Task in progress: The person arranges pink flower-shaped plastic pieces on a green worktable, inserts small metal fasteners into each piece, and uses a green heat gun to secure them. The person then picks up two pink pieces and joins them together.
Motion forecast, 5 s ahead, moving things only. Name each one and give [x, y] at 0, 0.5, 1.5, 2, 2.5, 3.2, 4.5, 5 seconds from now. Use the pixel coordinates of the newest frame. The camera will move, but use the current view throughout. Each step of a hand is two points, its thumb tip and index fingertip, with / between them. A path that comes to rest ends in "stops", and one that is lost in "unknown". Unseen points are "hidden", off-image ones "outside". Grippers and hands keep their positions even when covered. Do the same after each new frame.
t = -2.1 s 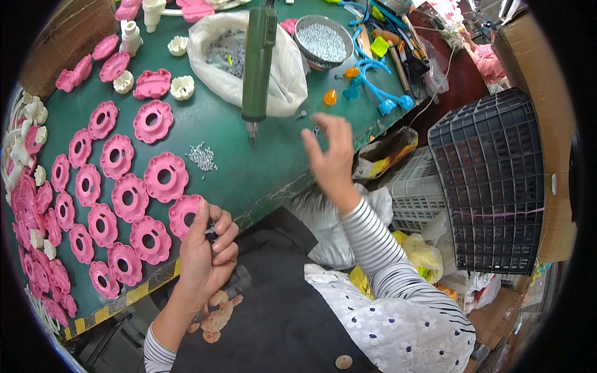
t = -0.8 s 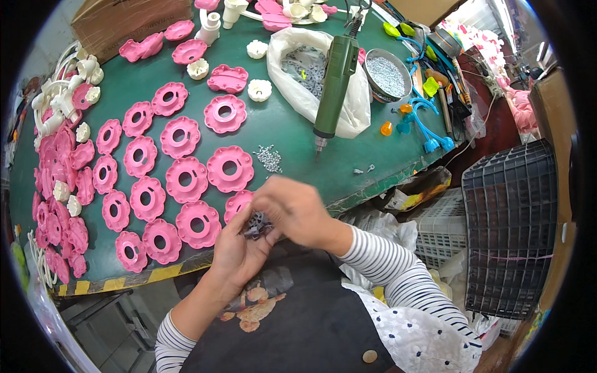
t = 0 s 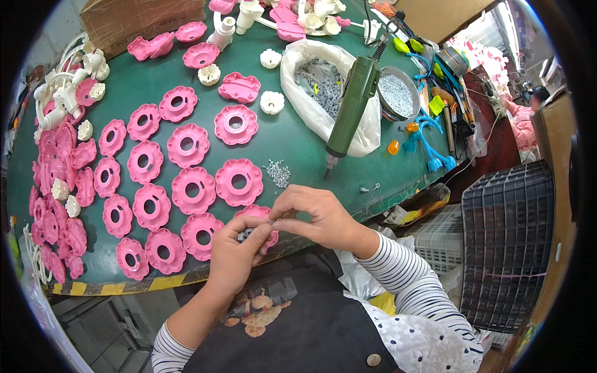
handful of small gray clips: [244, 235] [231, 215] [262, 278] [250, 270] [240, 263] [242, 275] [213, 271] [199, 259]
small gray clip: [271, 222] [257, 174] stops
small gray clip: hidden hidden [275, 253] [281, 242] [268, 228] hidden hidden hidden
left hand: [267, 227]/[270, 226] [223, 189]/[243, 185] [266, 254]/[279, 252] [242, 249]/[242, 240] [235, 239]/[257, 237] [239, 252]/[254, 245] [194, 250]/[216, 232] [209, 244]/[215, 236]
right hand: [277, 225]/[272, 216] [260, 179]/[260, 170] [283, 260]/[273, 249] [288, 253]/[279, 244] [275, 236]/[275, 228] [263, 253]/[251, 243] [226, 261]/[215, 251] [228, 243]/[224, 232]

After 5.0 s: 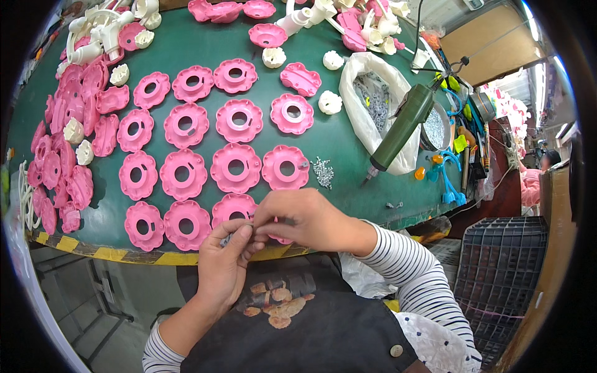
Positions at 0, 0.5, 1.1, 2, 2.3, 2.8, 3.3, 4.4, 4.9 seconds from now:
handful of small gray clips: [227, 241] [223, 196] [242, 209] [223, 145] [240, 142] [271, 135] [270, 124] [229, 120] [217, 87]
small gray clip: [253, 227] [254, 165] stops
small gray clip: hidden hidden [250, 175] hidden hidden hidden hidden hidden [253, 133]
small gray clip: hidden hidden hidden hidden hidden [294, 102] [303, 111] hidden hidden
small gray clip: hidden hidden hidden hidden hidden hidden hidden [260, 104] [247, 80]
left hand: [242, 227]/[249, 220] [209, 174]/[228, 165] [240, 178]/[251, 170] [207, 119]/[230, 116] [230, 117]/[251, 115] [274, 106]/[288, 113] [263, 101]/[278, 107] [253, 108]/[254, 106] [208, 67]/[221, 70]
right hand: [265, 230]/[264, 218] [257, 174]/[257, 165] [259, 179]/[257, 167] [250, 141]/[252, 129] [261, 143]/[258, 132] [294, 113]/[291, 105] [304, 119]/[304, 113] [265, 111]/[266, 102] [249, 83]/[253, 78]

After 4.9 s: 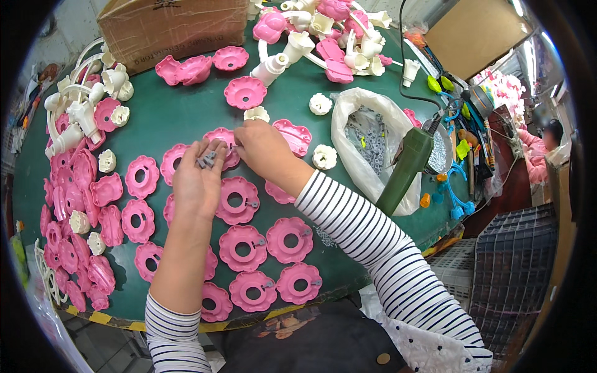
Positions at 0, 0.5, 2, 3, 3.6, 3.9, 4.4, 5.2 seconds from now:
handful of small gray clips: [206, 159] [209, 163] [161, 216] hidden [183, 218] hidden hidden hidden
small gray clip: hidden hidden [170, 205] [194, 192] [203, 202] stops
left hand: [192, 142]/[206, 140] [190, 148]/[208, 141] [169, 204]/[169, 191] [185, 221]/[184, 222] [159, 201]/[182, 196] [158, 215]/[180, 204] [198, 258]/[192, 248] [172, 266]/[192, 245]
right hand: [238, 146]/[240, 140] [223, 160]/[221, 150] [177, 207]/[175, 198] [200, 194]/[204, 185] [210, 204]/[210, 196] [189, 233]/[180, 226] [206, 256]/[204, 246] [206, 272]/[192, 265]

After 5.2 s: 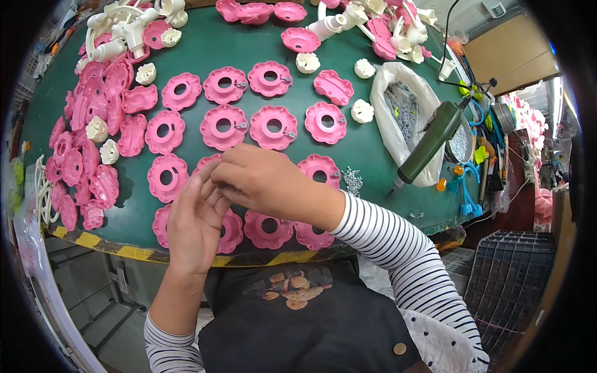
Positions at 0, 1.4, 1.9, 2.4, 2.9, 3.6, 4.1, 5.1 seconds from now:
small gray clip: hidden [273, 216] [246, 227] stops
small gray clip: hidden hidden hidden hidden hidden hidden [204, 257] [185, 236]
left hand: [193, 177]/[220, 162] [211, 239]/[224, 224] [234, 241]/[219, 222] [226, 244]/[216, 213] [257, 242]/[257, 224] [256, 235]/[290, 231] [201, 260]/[198, 254] [164, 242]/[170, 236]
right hand: [227, 192]/[215, 180] [277, 221]/[271, 209] [249, 230]/[249, 222] [259, 227]/[256, 218] [413, 223]/[424, 214] [279, 266]/[269, 257] [210, 262]/[206, 252] [191, 242]/[190, 235]

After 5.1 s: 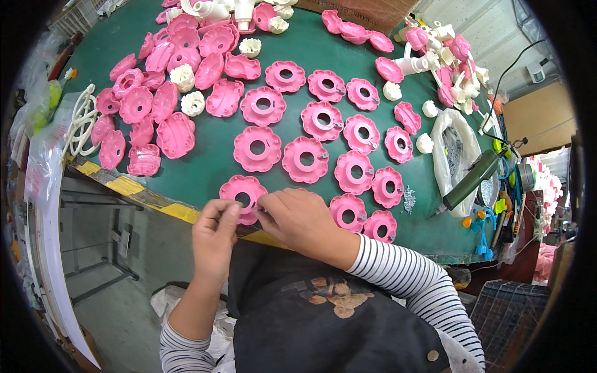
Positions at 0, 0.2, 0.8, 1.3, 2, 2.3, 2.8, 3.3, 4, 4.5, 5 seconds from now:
small gray clip: hidden hidden [224, 202] [263, 184] [264, 147] [266, 152] [269, 158] stops
left hand: [234, 208]/[240, 204] [249, 213]/[250, 212] [207, 187]/[229, 178] [254, 190]/[256, 174] [258, 162]/[253, 145] [253, 164]/[250, 148] [245, 160]/[244, 140] [294, 166]/[298, 150] [405, 179]/[416, 169] [433, 131]/[434, 128] [433, 136]/[432, 137]
right hand: [261, 216]/[265, 208] [258, 217]/[257, 205] [259, 212]/[264, 203] [265, 193]/[262, 179] [270, 147]/[273, 142] [269, 149]/[271, 144] [315, 155]/[319, 140] [441, 152]/[438, 153] [498, 188]/[499, 182] [432, 139]/[430, 133] [433, 144]/[434, 138]

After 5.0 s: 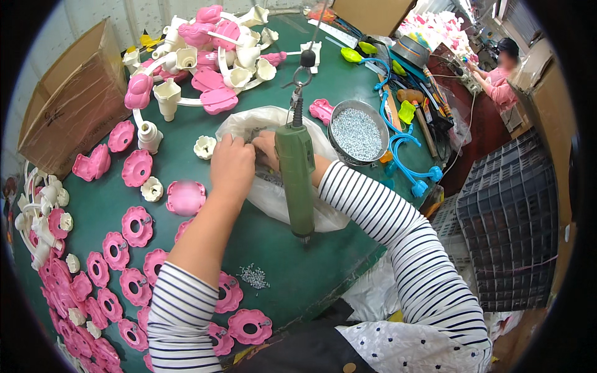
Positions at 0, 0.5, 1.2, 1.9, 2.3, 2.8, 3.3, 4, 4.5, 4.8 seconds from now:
green electric screwdriver: [298, 179] [298, 179] [298, 179] [298, 179] [298, 179] [298, 179] [298, 179] [298, 179] [298, 179] [310, 163]
small gray clip: hidden hidden [146, 339] [107, 310] [120, 292] [116, 296] [112, 300] stops
small gray clip: hidden hidden hidden hidden hidden [101, 294] [93, 267] [103, 253] [98, 265] [98, 265]
left hand: [245, 155]/[247, 155] [226, 199]/[217, 198] [150, 341]/[146, 334] [110, 313]/[106, 308] [109, 299]/[108, 293] [100, 294]/[101, 287] [94, 267]/[96, 261] [110, 268]/[97, 256] [103, 276]/[90, 264] [207, 296]/[200, 287]
right hand: [259, 156]/[254, 149] [336, 138]/[332, 129] [152, 340]/[144, 334] [113, 310]/[109, 304] [124, 291]/[123, 286] [105, 297]/[104, 288] [100, 266]/[95, 261] [105, 247]/[105, 245] [130, 253]/[107, 238] [324, 176]/[317, 157]

